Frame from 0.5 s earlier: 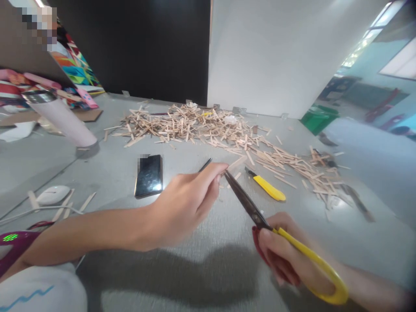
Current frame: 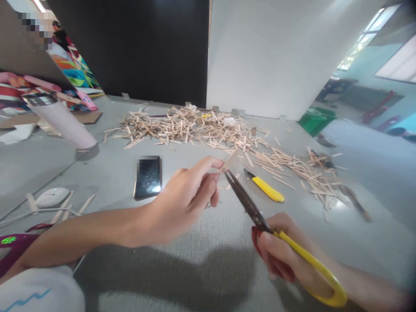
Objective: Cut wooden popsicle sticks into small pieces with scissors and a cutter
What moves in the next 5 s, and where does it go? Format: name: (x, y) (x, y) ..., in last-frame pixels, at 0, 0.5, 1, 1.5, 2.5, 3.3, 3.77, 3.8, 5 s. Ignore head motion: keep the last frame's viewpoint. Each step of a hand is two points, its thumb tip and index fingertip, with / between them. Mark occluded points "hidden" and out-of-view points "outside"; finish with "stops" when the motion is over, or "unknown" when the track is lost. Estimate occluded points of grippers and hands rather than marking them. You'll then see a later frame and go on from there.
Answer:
red and yellow scissors: (266, 229) (266, 229) (262, 225) (261, 221) (260, 222) (259, 220) (255, 217) (255, 217) (276, 193)
wooden popsicle stick: (227, 166) (226, 165) (226, 166) (226, 167) (228, 170) (225, 181) (218, 189) (218, 189) (236, 188)
left hand: (215, 177)/(225, 178) (215, 178)/(225, 179) (215, 179)/(227, 181) (214, 179)/(226, 184) (216, 181)/(230, 183) (224, 173)/(234, 186) (225, 166)/(230, 191) (225, 166)/(229, 191) (233, 186)/(251, 182)
right hand: (256, 233)/(264, 253) (247, 233)/(275, 255) (243, 228)/(271, 244) (243, 227)/(268, 242) (243, 222)/(273, 234) (244, 216)/(270, 228) (247, 212)/(267, 227) (247, 211)/(266, 227) (275, 190)/(283, 196)

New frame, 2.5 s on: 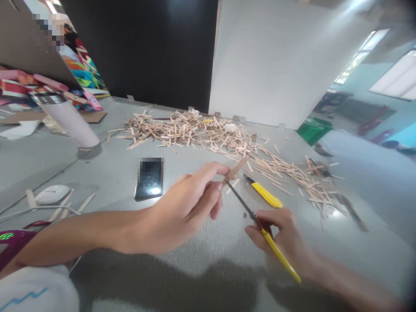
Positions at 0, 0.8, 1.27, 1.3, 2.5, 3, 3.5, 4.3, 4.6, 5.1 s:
red and yellow scissors: (260, 226) (258, 224) (255, 222) (255, 222) (275, 199) (266, 200) (274, 218) (265, 232) (266, 235) (262, 235)
wooden popsicle stick: (231, 174) (229, 184) (221, 192) (222, 192) (238, 192) (227, 162) (227, 163) (229, 171) stops
left hand: (220, 184)/(233, 186) (228, 176)/(237, 190) (229, 170)/(233, 194) (229, 170)/(232, 194) (236, 189)/(252, 187) (223, 162)/(231, 157) (227, 175)/(225, 180) (229, 186)/(232, 179) (227, 189)/(231, 182) (220, 192)/(229, 179)
right hand: (243, 226)/(272, 239) (244, 221)/(269, 233) (247, 216)/(266, 232) (246, 216)/(265, 232) (274, 195)/(282, 201) (257, 203)/(281, 209) (280, 227)/(271, 240) (257, 235)/(267, 257) (254, 235)/(270, 268) (246, 232)/(267, 266)

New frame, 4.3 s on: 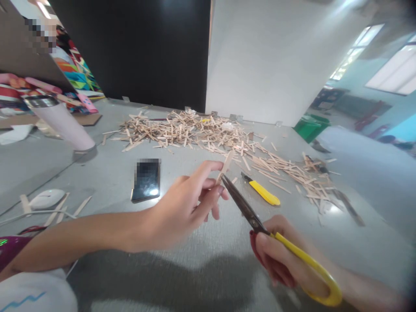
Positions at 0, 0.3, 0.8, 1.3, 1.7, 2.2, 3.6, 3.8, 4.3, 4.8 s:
red and yellow scissors: (261, 231) (262, 233) (259, 234) (258, 232) (259, 231) (265, 221) (256, 217) (254, 223) (248, 208) (260, 217)
wooden popsicle stick: (224, 170) (224, 170) (224, 170) (224, 170) (224, 171) (225, 168) (215, 185) (207, 188) (214, 164) (215, 173)
left hand: (224, 186)/(227, 178) (222, 188)/(226, 181) (216, 192)/(224, 178) (216, 191)/(225, 177) (215, 188)/(222, 181) (213, 181)/(223, 177) (207, 191)/(202, 208) (197, 187)/(190, 199) (205, 174)/(207, 185) (212, 179)/(222, 180)
right hand: (253, 233)/(264, 255) (249, 234)/(267, 266) (242, 230)/(264, 264) (239, 232)/(265, 258) (241, 230)/(270, 270) (255, 219)/(285, 260) (246, 222)/(276, 247) (242, 231)/(274, 238) (237, 218)/(252, 218) (261, 215)/(267, 255)

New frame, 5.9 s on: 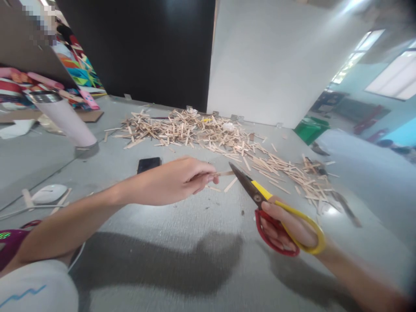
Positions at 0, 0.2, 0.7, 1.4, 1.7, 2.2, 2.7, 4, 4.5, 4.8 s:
red and yellow scissors: (263, 205) (263, 202) (262, 227) (263, 230) (263, 231) (260, 227) (260, 224) (253, 214) (257, 224) (258, 227)
wooden popsicle stick: (223, 174) (223, 168) (225, 170) (227, 170) (228, 170) (226, 170) (222, 174) (214, 174) (217, 162) (221, 170)
left hand: (214, 178)/(214, 192) (211, 165)/(212, 181) (226, 183)/(223, 183) (220, 186)/(224, 184) (219, 188)/(227, 179) (223, 189)/(225, 181) (211, 186)/(222, 182) (198, 172)/(205, 180) (219, 175)/(214, 177) (222, 185)/(219, 183)
right hand: (257, 200)/(280, 241) (261, 199)/(271, 237) (265, 231)/(261, 249) (262, 231)/(274, 271) (255, 229)/(270, 268) (245, 229)/(276, 272) (250, 225)/(285, 273) (247, 204)/(276, 250) (255, 224)/(259, 248) (259, 227)/(265, 260)

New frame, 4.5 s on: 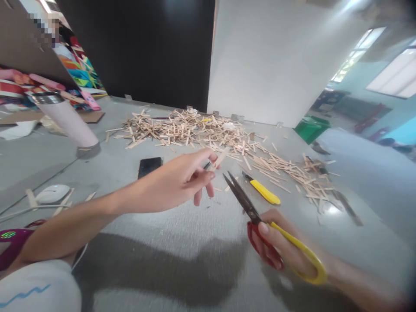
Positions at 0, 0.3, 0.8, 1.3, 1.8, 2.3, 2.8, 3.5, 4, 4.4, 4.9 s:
red and yellow scissors: (258, 222) (259, 225) (254, 223) (255, 223) (255, 219) (252, 215) (247, 212) (258, 205) (265, 224) (262, 233) (262, 233)
wooden popsicle stick: (218, 161) (222, 169) (224, 169) (225, 169) (225, 170) (216, 181) (215, 185) (223, 166) (227, 169) stops
left hand: (220, 174)/(215, 176) (223, 184)/(220, 182) (225, 186)/(221, 181) (224, 187)/(223, 181) (225, 178)/(223, 181) (211, 185)/(213, 192) (203, 185)/(204, 192) (219, 164)/(222, 177) (229, 181)/(225, 180) (228, 184)/(225, 181) (224, 190)/(224, 182)
right hand: (256, 222)/(260, 246) (260, 225)/(266, 257) (248, 219)/(266, 270) (245, 220)/(275, 275) (250, 213)/(271, 264) (243, 215)/(269, 247) (236, 210)/(268, 239) (255, 204)/(262, 242) (266, 229)/(265, 257) (261, 236)/(262, 262) (258, 233)/(262, 262)

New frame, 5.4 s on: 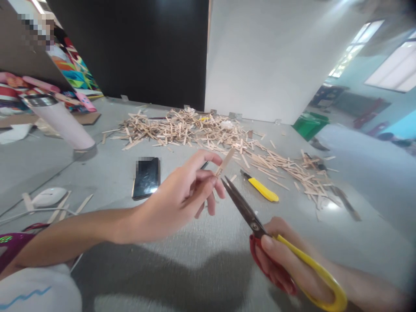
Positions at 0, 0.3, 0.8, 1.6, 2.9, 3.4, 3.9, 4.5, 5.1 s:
red and yellow scissors: (261, 232) (273, 230) (270, 234) (264, 236) (259, 233) (257, 230) (257, 232) (253, 234) (248, 237)
wooden popsicle stick: (223, 166) (218, 175) (214, 183) (215, 186) (213, 180) (215, 178) (214, 181) stops
left hand: (218, 177)/(223, 170) (216, 172)/(217, 173) (212, 169)/(211, 180) (214, 174)/(219, 186) (215, 172)/(220, 179) (221, 166)/(229, 182) (223, 166)/(229, 185) (225, 168)/(227, 189) (222, 170)/(228, 191)
right hand: (258, 236)/(262, 260) (272, 234)/(268, 245) (271, 246)/(265, 246) (254, 246)/(266, 254) (241, 244)/(273, 257) (240, 235)/(268, 254) (247, 239)/(267, 259) (240, 242)/(266, 259) (229, 249)/(262, 264)

